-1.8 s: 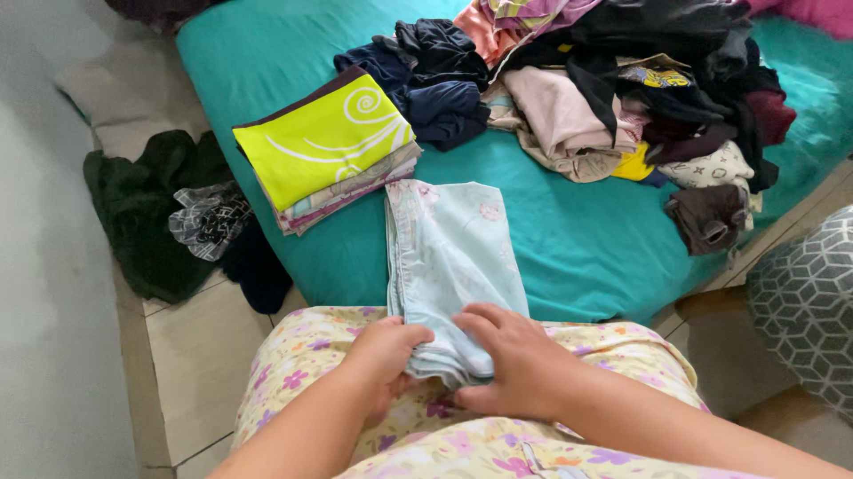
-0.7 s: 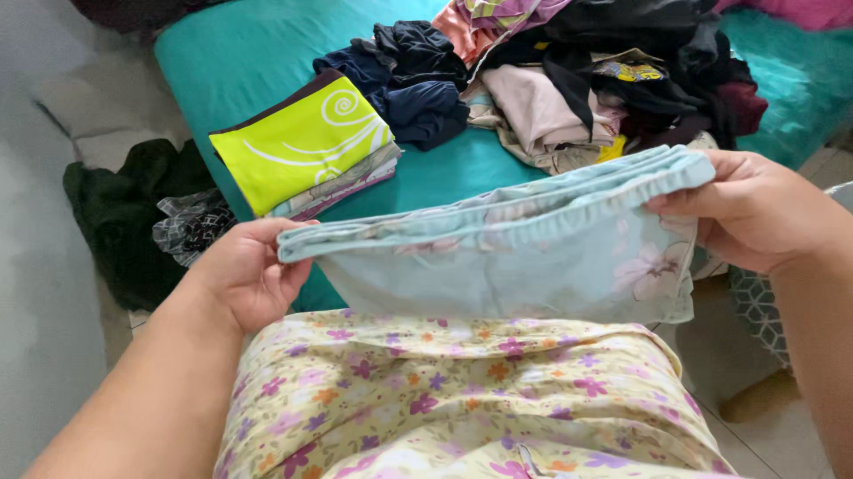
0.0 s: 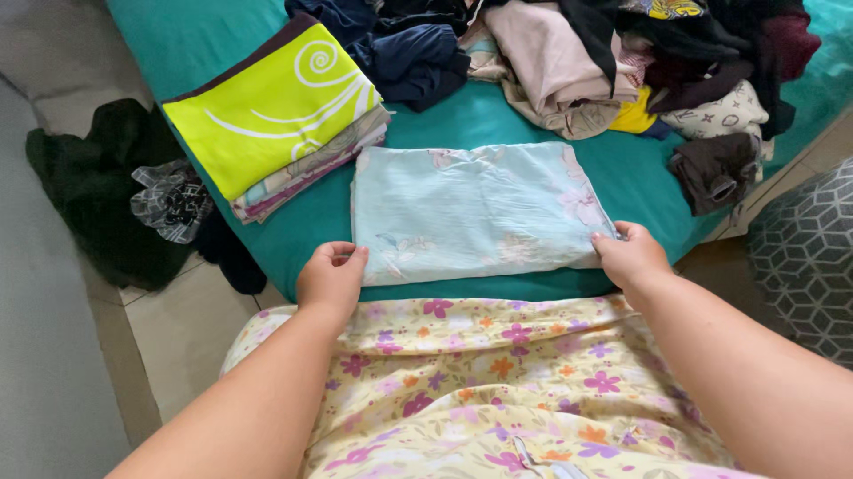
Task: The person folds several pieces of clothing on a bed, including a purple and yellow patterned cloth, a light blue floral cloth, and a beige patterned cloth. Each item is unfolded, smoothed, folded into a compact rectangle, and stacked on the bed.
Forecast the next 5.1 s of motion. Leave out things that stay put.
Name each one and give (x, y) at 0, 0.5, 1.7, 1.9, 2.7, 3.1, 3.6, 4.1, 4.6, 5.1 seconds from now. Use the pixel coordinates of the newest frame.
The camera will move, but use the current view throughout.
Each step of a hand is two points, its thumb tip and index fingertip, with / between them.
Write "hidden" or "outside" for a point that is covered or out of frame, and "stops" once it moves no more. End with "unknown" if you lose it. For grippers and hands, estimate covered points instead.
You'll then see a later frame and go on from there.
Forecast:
light blue floral cloth: (477, 213) (486, 216) (487, 219) (489, 226) (479, 230) (489, 231) (504, 221) (524, 196) (540, 219) (520, 195)
left hand: (365, 251)/(355, 255) (362, 264)/(364, 267) (455, 266)/(453, 224) (473, 267)/(464, 202) (432, 182)/(401, 161) (398, 210)/(346, 180) (433, 242)/(413, 216) (554, 234)/(535, 198) (494, 184)/(473, 144) (460, 203)/(433, 215)
right hand: (594, 233)/(612, 226) (607, 223)/(607, 226) (499, 252)/(505, 214) (496, 232)/(499, 198) (513, 166)/(524, 142) (501, 191)/(523, 162) (524, 208)/(514, 210) (633, 213)/(575, 218) (602, 250)/(606, 254) (586, 187)/(589, 157)

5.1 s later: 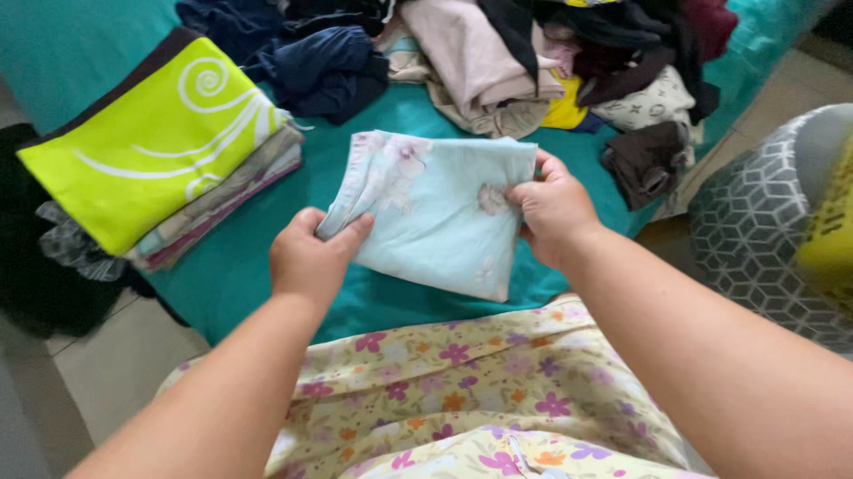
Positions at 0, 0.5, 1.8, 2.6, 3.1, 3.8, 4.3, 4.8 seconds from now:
light blue floral cloth: (437, 210) (398, 274) (414, 277) (402, 267) (397, 273) (271, 127) (209, 149) (216, 179)
left hand: (370, 227)/(344, 241) (329, 304)/(328, 329) (366, 262)/(330, 236) (340, 315)/(348, 305) (399, 320)/(323, 247) (191, 177)/(202, 162) (161, 216)/(109, 192) (247, 214)/(181, 157)
right hand: (507, 194)/(510, 160) (458, 253)/(473, 257) (453, 236)/(455, 214) (480, 277)/(472, 271) (434, 276)/(461, 228) (376, 113)/(348, 86) (298, 130)/(300, 91) (212, 178)/(219, 116)

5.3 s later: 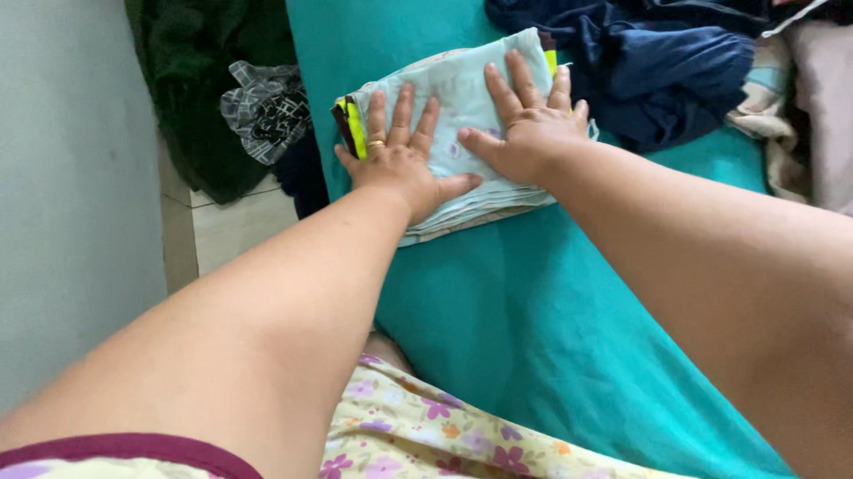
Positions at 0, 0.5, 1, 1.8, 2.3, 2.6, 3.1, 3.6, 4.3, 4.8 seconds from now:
light blue floral cloth: (456, 130) (484, 123) (486, 138) stops
beige patterned cloth: (770, 133) (770, 133) (770, 133) (770, 133) (770, 133) (770, 133) (770, 133) outside hidden hidden
left hand: (478, 189)/(432, 101) (503, 192)/(457, 126) (719, 338)/(648, 259) (777, 396)/(714, 293) (649, 316)/(624, 241) (615, 325)/(603, 246) (620, 348)/(600, 233) (609, 344)/(592, 234) (682, 293)/(564, 173) (680, 105)/(678, 86)
right hand: (464, 143)/(492, 74) (585, 254)/(615, 189) (688, 332)/(733, 268) (782, 382)/(780, 331) (725, 325)/(716, 299) (692, 260)/(691, 239) (687, 162)/(716, 118) outside outside outside

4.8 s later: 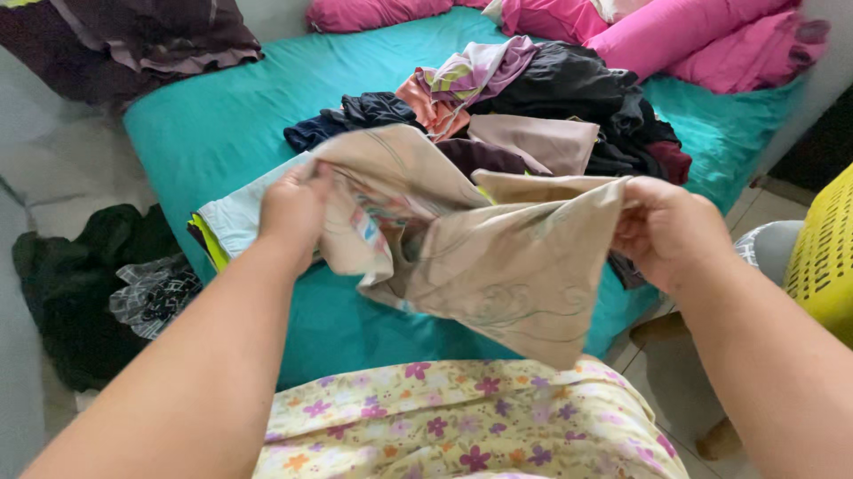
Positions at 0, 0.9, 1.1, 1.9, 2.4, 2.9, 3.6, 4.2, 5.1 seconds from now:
beige patterned cloth: (460, 253) (439, 201) (433, 339) (460, 328) (435, 304) (444, 147) (413, 321) (410, 317) (390, 322)
left hand: (328, 169)/(335, 164) (58, 206)/(123, 199) (208, 365)/(233, 376) (217, 318)/(295, 285) outside/(157, 232) outside (152, 411)/(165, 405) (164, 404)/(146, 376) (362, 462)/(380, 431)
right hand: (616, 185)/(599, 193) (763, 181)/(775, 187) (652, 277)/(683, 267) (513, 297)/(464, 314) (746, 255)/(723, 244) (779, 67)/(721, 54) (660, 365)/(646, 364) (667, 381)/(669, 381) (526, 359)/(537, 364)

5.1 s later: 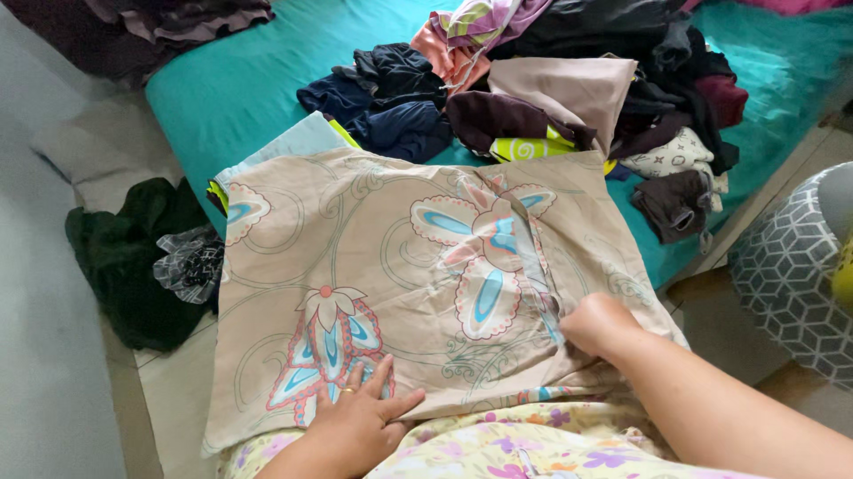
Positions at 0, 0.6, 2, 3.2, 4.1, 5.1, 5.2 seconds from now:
beige patterned cloth: (420, 293) (426, 283) (467, 301) (419, 292) (418, 301) (546, 291) (557, 288)
left hand: (404, 429)/(420, 399) (437, 388)/(428, 353) (486, 221)/(480, 177) (513, 389)/(503, 362) (230, 416)/(238, 411) (534, 431)/(548, 352) (527, 427)/(533, 350)
right hand: (565, 323)/(577, 326) (524, 344)/(531, 348) (562, 363)/(559, 321) (570, 383)/(576, 353) (688, 377)/(698, 357) (613, 282)/(597, 282) (634, 237)/(616, 224)

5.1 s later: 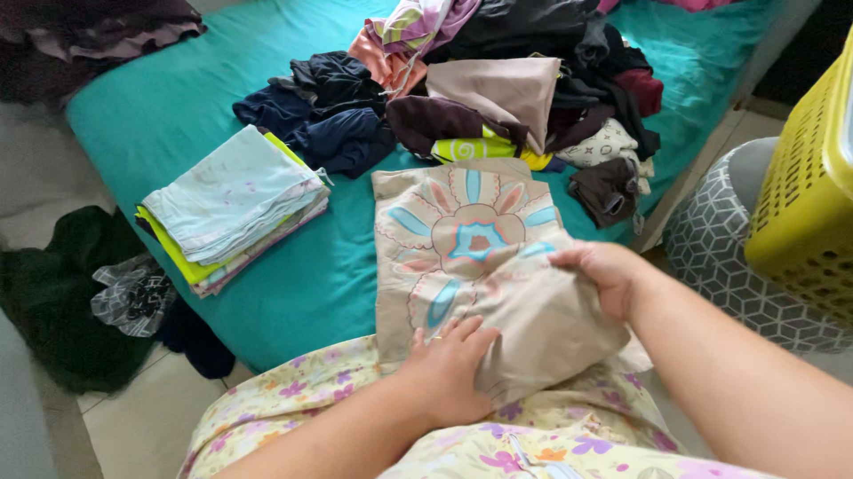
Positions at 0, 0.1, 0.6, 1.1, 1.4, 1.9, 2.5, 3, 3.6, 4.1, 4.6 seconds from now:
beige patterned cloth: (486, 273) (495, 268) (490, 278) (491, 274) (494, 274) (496, 264) (486, 236) (433, 201) (437, 152) (426, 304) (420, 311)
left hand: (481, 405)/(492, 330) (475, 402)/(478, 329) (450, 430)/(455, 383) (442, 393)/(437, 386) (434, 400)/(429, 390) (407, 363)/(410, 358) (334, 274)/(332, 266) (204, 120)/(211, 98) (171, 220)/(169, 189) (302, 445)/(309, 415) (254, 422)/(267, 421)
right hand: (547, 258)/(534, 260) (560, 214)/(544, 204) (593, 309)/(595, 318) (619, 339)/(622, 347) (637, 305)/(626, 315) (634, 260)/(630, 263) (642, 206)/(635, 205) (652, 47)/(632, 65) (670, 141)/(662, 124) (581, 391)/(562, 351) (634, 299)/(596, 291)

